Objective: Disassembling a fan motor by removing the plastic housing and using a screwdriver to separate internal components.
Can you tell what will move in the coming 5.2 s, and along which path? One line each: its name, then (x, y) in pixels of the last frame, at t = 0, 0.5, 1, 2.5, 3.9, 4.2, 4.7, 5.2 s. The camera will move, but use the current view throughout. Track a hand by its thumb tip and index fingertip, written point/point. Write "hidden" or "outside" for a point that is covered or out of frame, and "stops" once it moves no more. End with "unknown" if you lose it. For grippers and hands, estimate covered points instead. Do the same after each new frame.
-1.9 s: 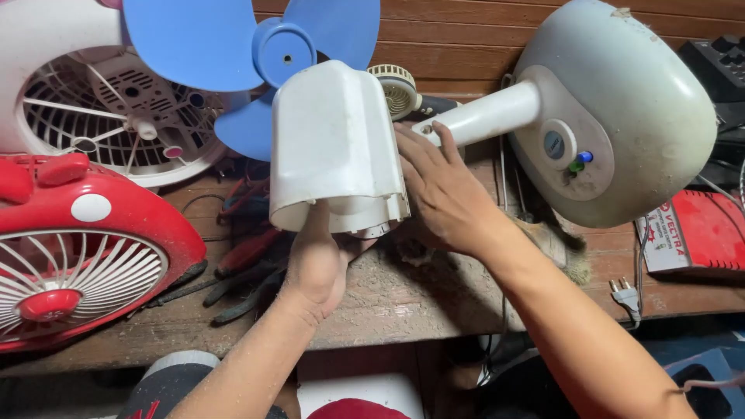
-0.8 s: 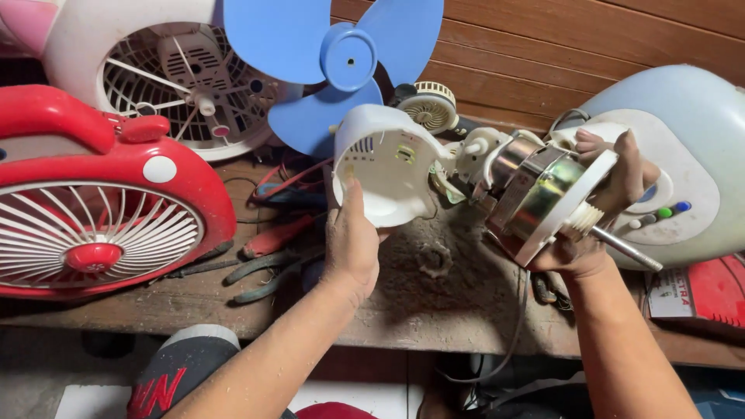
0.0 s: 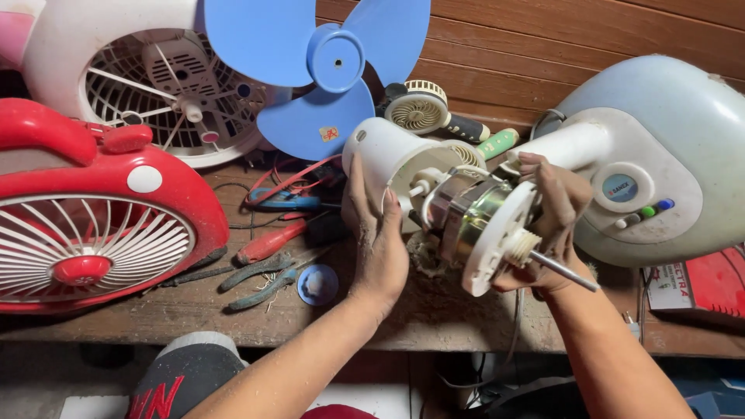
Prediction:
white plastic motor housing: (398, 165) (403, 169) (407, 174) (404, 197) (419, 232) (421, 233) (419, 233) (444, 238)
white desk fan body with base, neck and motor: (570, 148) (566, 155) (558, 154) (563, 157) (571, 162) (561, 164) (564, 165) (574, 170)
left hand: (387, 188)/(353, 152) (387, 211)/(383, 203) (368, 176)/(368, 198) (413, 175)/(370, 179) (454, 259)/(412, 160) (456, 248)/(408, 164) (461, 245)/(408, 160) (463, 259)/(409, 156)
right hand: (494, 276)/(544, 161) (449, 271)/(495, 159) (445, 258)/(474, 167) (443, 273)/(470, 169) (453, 268)/(439, 140) (463, 267)/(436, 145) (488, 182)/(457, 152) (499, 229)/(498, 206)

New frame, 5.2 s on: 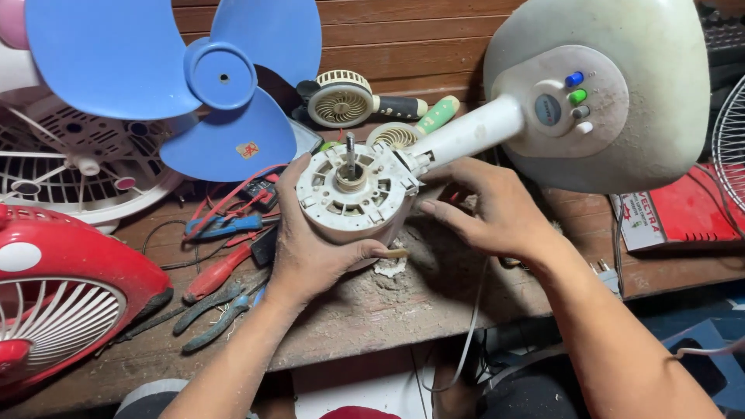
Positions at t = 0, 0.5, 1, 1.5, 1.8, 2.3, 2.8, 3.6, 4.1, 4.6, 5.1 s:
white plastic motor housing: (361, 233) (371, 246) (373, 248) (369, 250) (365, 250) (354, 245) (353, 243) (354, 257) (353, 278) (345, 238) (354, 232)
white desk fan body with base, neck and motor: (475, 132) (477, 131) (477, 132) (478, 132) (479, 132) (485, 142) (474, 137) (477, 138) (493, 135) (503, 143) (505, 152)
left hand: (382, 251)/(307, 156) (381, 227)/(318, 160) (376, 226)/(317, 170) (379, 234)/(321, 169) (383, 235)/(321, 169) (377, 245)/(323, 176) (392, 255)/(320, 178) (394, 258)/(328, 195) (393, 274)/(341, 208) (386, 294)/(359, 244) (367, 275)/(361, 225)
right hand: (427, 207)/(424, 183) (403, 207)/(412, 183) (403, 203)/(403, 189) (401, 210)/(394, 205) (403, 215)/(413, 219) (404, 216)/(426, 220) (411, 220)/(402, 190) (426, 223)/(420, 192) (434, 179)/(419, 156) (415, 210)/(396, 199) (416, 240)/(403, 218)

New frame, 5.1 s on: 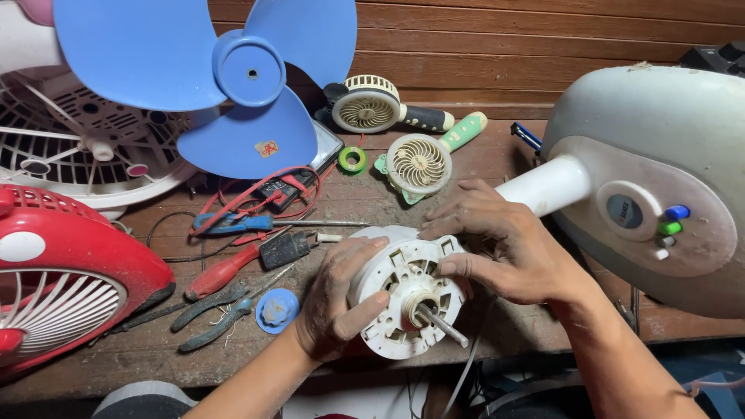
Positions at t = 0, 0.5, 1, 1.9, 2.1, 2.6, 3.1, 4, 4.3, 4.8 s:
white plastic motor housing: (370, 250) (370, 249) (372, 249) (368, 259) (358, 250) (367, 260) (358, 257) (356, 283) (357, 280) (392, 236)
white desk fan body with base, neck and motor: (542, 189) (539, 184) (543, 181) (538, 178) (538, 174) (545, 178) (518, 176) (508, 178) (507, 171) (527, 178)
left hand: (379, 297)/(378, 244) (393, 318)/(374, 283) (376, 293)/(377, 266) (392, 312)/(378, 281) (401, 321)/(367, 266) (384, 355)/(411, 222) (401, 311)/(411, 219) (405, 327)/(383, 222) (405, 309)/(374, 215) (404, 322)/(391, 243)
right hand: (438, 271)/(425, 243) (429, 253)/(426, 234) (434, 260)/(454, 234) (431, 252)/(451, 239) (436, 243)/(433, 214) (440, 256)/(446, 231) (434, 244)/(446, 223) (425, 239)/(416, 213) (427, 232)/(421, 207) (438, 255)/(447, 225)

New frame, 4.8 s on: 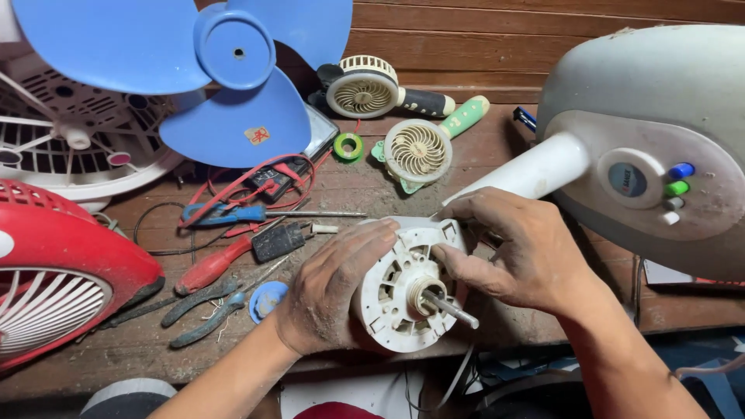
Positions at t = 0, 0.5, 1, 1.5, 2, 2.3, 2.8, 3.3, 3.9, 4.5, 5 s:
white plastic motor housing: (390, 233) (393, 232) (397, 235) (392, 251) hidden hidden hidden hidden hidden (378, 257) (382, 251)
white desk fan body with base, neck and motor: (536, 171) (551, 169) (555, 173) (558, 172) (565, 180) (557, 193) (538, 185) (547, 190) (550, 183) (518, 171) (504, 162)
left hand: (403, 324)/(389, 241) (398, 321)/(390, 255) (400, 328)/(399, 267) (377, 380)/(410, 234) (401, 265)/(423, 209) (411, 265)/(434, 212) (392, 228)/(420, 193) (399, 254)/(422, 209) (410, 256)/(432, 215) (396, 292)/(437, 231) (411, 329)/(450, 223)
right hand: (438, 252)/(448, 220) (449, 263)/(439, 233) (451, 266)/(441, 243) (443, 259)/(441, 234) (435, 235)/(464, 236) (430, 246)/(454, 234) (414, 224)/(429, 203) (425, 237)/(437, 215) (466, 269)/(454, 214) (365, 377)/(474, 232) (407, 300)/(461, 230)

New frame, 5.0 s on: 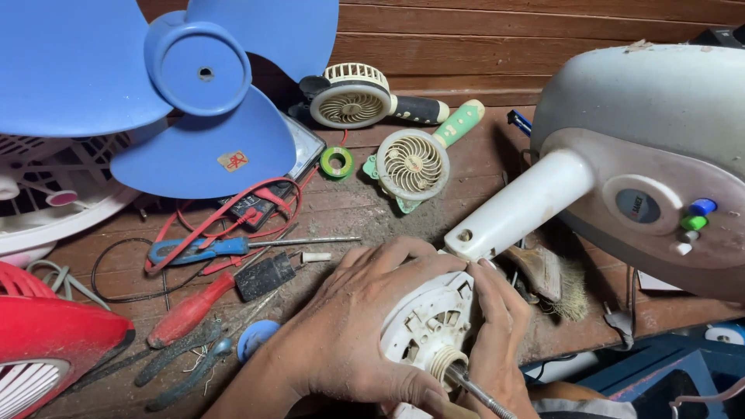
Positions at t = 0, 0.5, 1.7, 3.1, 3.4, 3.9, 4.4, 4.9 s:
white desk fan body with base, neck and motor: (530, 200) (510, 180) (534, 170) (521, 165) (522, 162) (520, 163) (527, 165) (535, 166)
left hand: (444, 412)/(466, 262) (425, 383)/(450, 257) (443, 398)/(439, 256) (383, 298)/(394, 239) (382, 291)/(383, 248) (389, 272)/(378, 256) (393, 267)/(389, 256) (388, 266)/(388, 259)
right hand: (426, 356)/(478, 269) (398, 399)/(463, 258) (403, 398)/(455, 250) (428, 335)/(442, 231) (436, 335)/(430, 228) (440, 309)/(420, 236) (449, 299)/(420, 238) (458, 290)/(421, 235)

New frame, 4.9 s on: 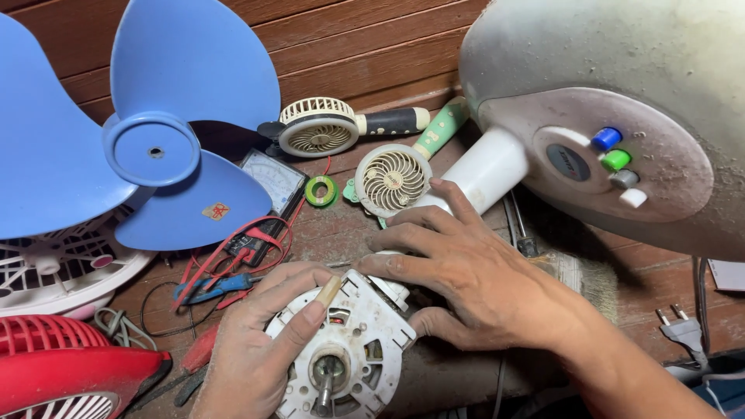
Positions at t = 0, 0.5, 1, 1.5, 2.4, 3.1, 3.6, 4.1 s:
white desk fan body with base, neck and motor: (480, 175) (485, 180) (490, 183) (491, 186) (511, 207) (519, 209) (509, 209) (504, 207)
left hand: (322, 303)/(340, 291) (337, 313)/(351, 295) (335, 309)/(353, 294) (307, 381)/(308, 273) outside/(373, 288) (391, 379)/(347, 301) (380, 390)/(342, 309) (378, 397)/(337, 316)
right hand: (395, 323)/(356, 267) (426, 323)/(361, 276) (422, 323)/(363, 272) (411, 335)/(360, 259) (392, 345)/(371, 277) (408, 346)/(363, 293) (399, 355)/(355, 298) (393, 356)/(349, 303)

